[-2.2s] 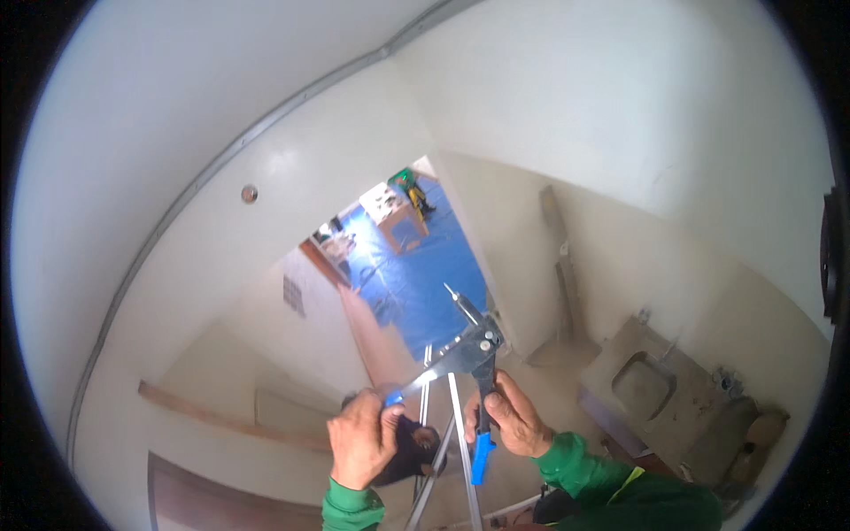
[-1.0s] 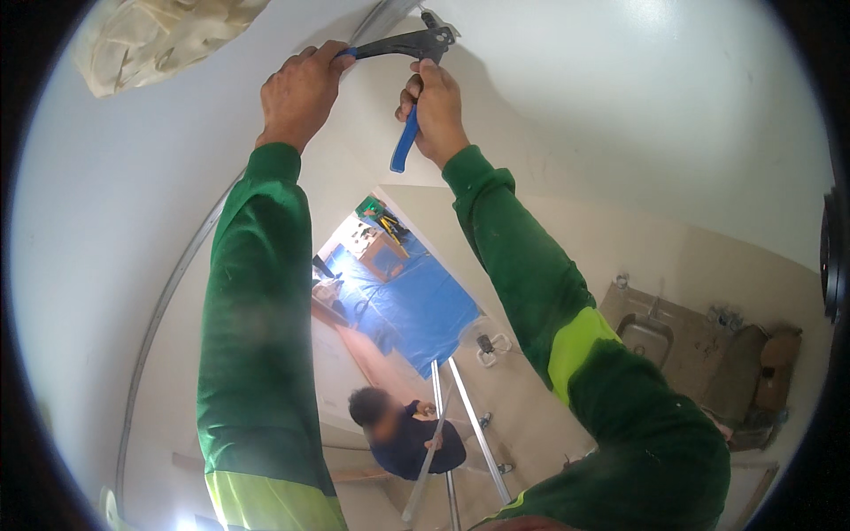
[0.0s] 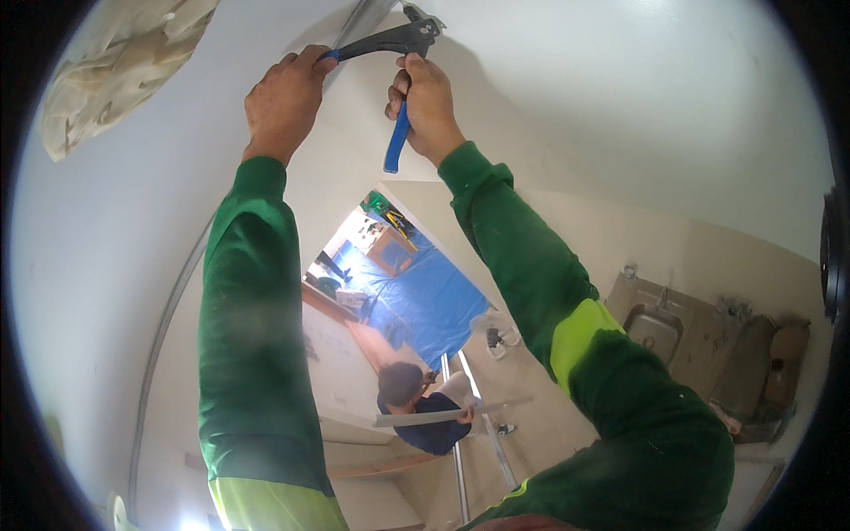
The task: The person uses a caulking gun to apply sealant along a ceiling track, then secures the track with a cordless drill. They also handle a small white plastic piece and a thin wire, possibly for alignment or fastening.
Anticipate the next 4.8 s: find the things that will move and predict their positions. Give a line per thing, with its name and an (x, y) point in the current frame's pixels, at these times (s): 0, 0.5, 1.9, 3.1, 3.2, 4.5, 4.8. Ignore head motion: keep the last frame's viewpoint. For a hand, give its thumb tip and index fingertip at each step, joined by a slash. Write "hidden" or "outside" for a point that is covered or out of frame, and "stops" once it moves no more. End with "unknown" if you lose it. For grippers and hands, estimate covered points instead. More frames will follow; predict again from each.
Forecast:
black hand riveter with blue grips: (413, 38) (408, 51) (411, 53) (401, 48) (402, 46) (375, 81) (361, 62)
left hand: (329, 59)/(320, 55) (344, 66)/(334, 64) (344, 68)/(337, 62) (344, 52)/(336, 46) (344, 51)/(335, 46) (373, 106)/(336, 76) (352, 92)/(336, 65)
right hand: (413, 55)/(398, 66) (408, 64)/(397, 72) (413, 66)/(400, 74) (408, 56)/(397, 64) (409, 53)/(399, 60) (381, 34)/(371, 45) (371, 31)/(367, 42)

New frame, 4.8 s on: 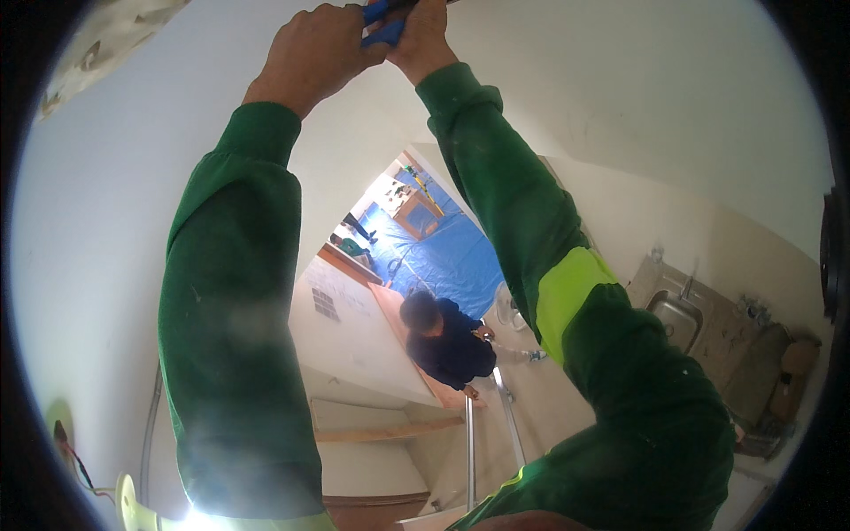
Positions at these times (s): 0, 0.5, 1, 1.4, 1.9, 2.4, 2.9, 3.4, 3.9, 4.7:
black hand riveter with blue grips: (390, 13) (421, 1) (415, 8) (415, 22) (419, 9) (448, 13) (474, 7) outside (467, 16) (455, 17)
left hand: (379, 53)/(355, 17) (327, 13)/(317, 3) (337, 21)/(331, 16) (391, 76)/(346, 21) (389, 61)/(363, 26) (419, 69)/(390, 30) (380, 26)/(380, 1) (381, 32)/(375, 5) (429, 92)/(389, 22) (429, 87)/(394, 16)
right hand: outside outside/(386, 15) outside outside outside outside (469, 8)/(444, 5) outside outside outside

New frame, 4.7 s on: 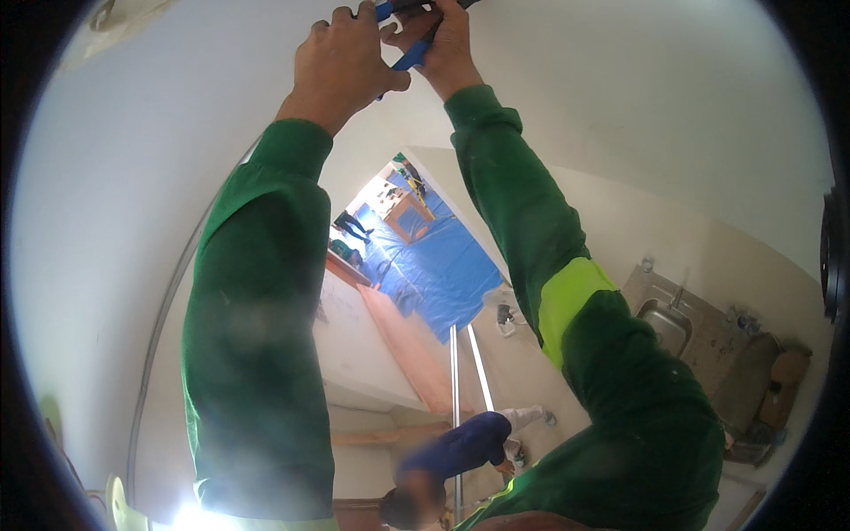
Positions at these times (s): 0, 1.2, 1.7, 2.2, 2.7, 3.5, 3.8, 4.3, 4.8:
black hand riveter with blue grips: (425, 8) (682, 248) hidden hidden (537, 8) outside outside outside outside
left hand: (396, 79)/(364, 7) outside outside outside outside outside outside outside (438, 82)/(359, 9)
right hand: outside (660, 287)/(642, 225) unknown

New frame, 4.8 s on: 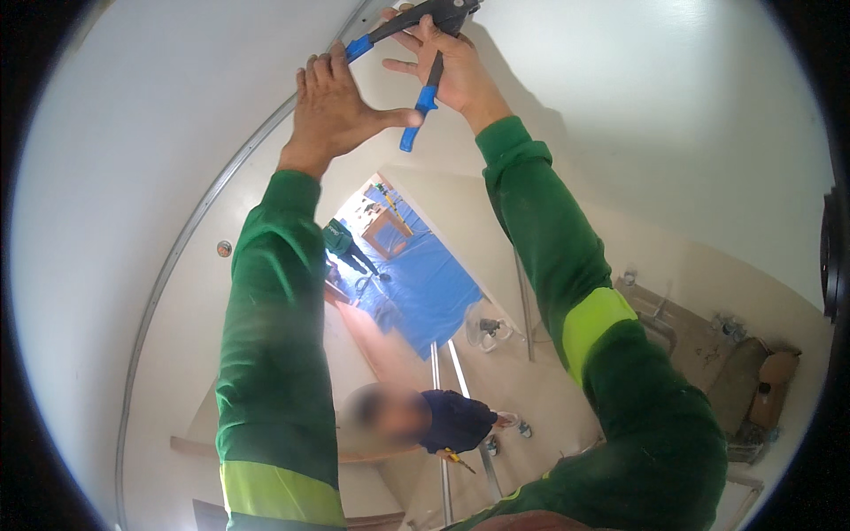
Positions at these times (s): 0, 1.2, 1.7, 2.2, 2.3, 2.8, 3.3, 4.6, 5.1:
black hand riveter with blue grips: (440, 15) (400, 94) (524, 161) (595, 214) (616, 264) (623, 389) (611, 385) (575, 425) (587, 415)
left hand: (417, 127)/(338, 44) (387, 115)/(364, 61) unknown
right hand: (425, 18)/(407, 13) (412, 30)/(407, 35) unknown

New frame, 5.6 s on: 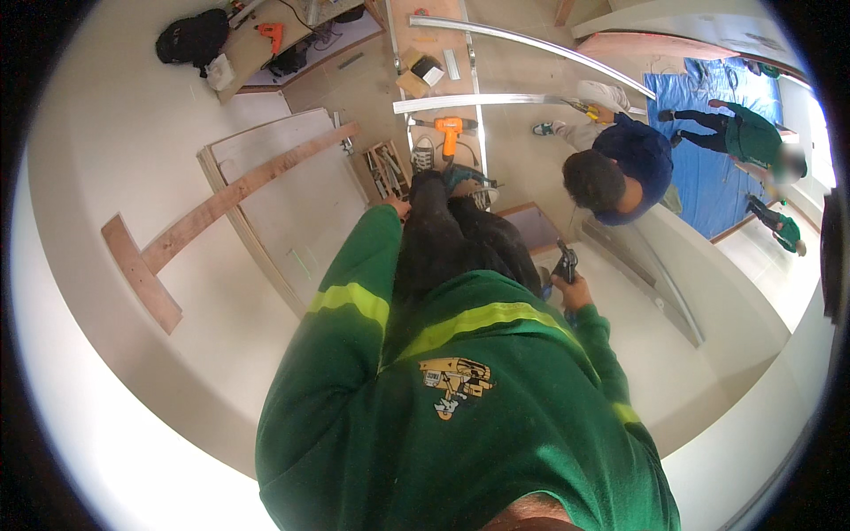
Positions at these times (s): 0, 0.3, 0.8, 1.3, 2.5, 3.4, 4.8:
black hand riveter with blue grips: (564, 267) (559, 267) (562, 267) (564, 261) (560, 259) (554, 273) (527, 281)
left hand: (405, 201)/(400, 206) (405, 204)/(399, 207) (393, 189)/(384, 184) (371, 198)/(364, 192) (359, 201)/(360, 203) (360, 199)/(357, 199) (436, 154)/(428, 149)
right hand: (551, 275)/(557, 276) (545, 277)/(551, 277) (549, 276)/(555, 274) (551, 271)/(560, 270) (544, 273)/(552, 269) (540, 284)/(546, 281) (515, 287)/(523, 286)

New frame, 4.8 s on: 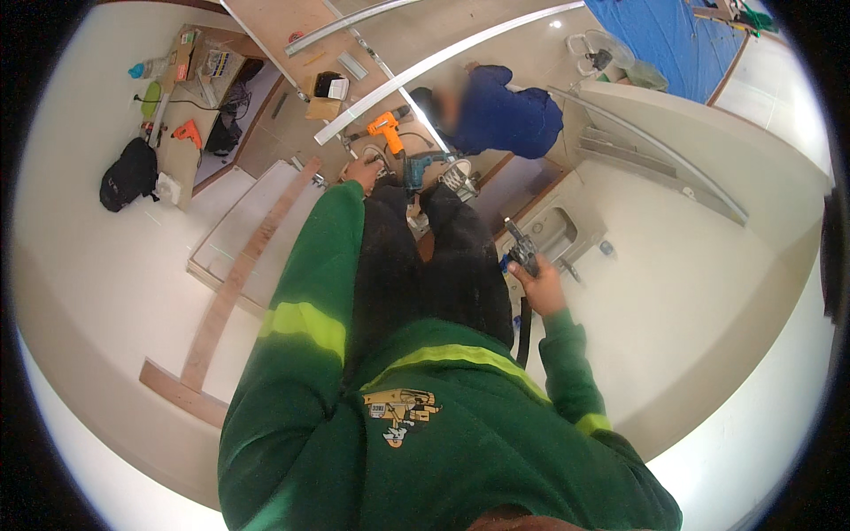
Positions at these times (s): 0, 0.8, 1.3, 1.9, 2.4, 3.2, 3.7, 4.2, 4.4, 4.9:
black hand riveter with blue grips: (522, 254) (524, 249) (538, 271) (531, 285) (467, 252) (467, 182) (441, 199) (346, 368) (418, 435) (381, 485)
small cream plastic piece: hidden hidden (475, 136) (458, 158) (433, 91) (415, 71) (439, 202) (579, 87) (655, 183) (697, 262)
left hand: (381, 163)/(375, 159) (412, 142)/(399, 140) (456, 138)/(420, 143) (456, 139)/(446, 142) (440, 104)/(430, 94) (419, 91)/(410, 73) (434, 220)/(431, 184) (567, 106)/(567, 58) (661, 162)/(651, 142) (710, 242)/(701, 216)
right hand: (509, 268)/(521, 259) (514, 264)/(523, 248) (521, 286)/(533, 255) (512, 302)/(513, 282) (464, 279)/(454, 248) (454, 193)/(468, 179) (431, 225)/(437, 210) (368, 394)/(324, 374) (422, 460)/(401, 464) (634, 289)/(644, 241)

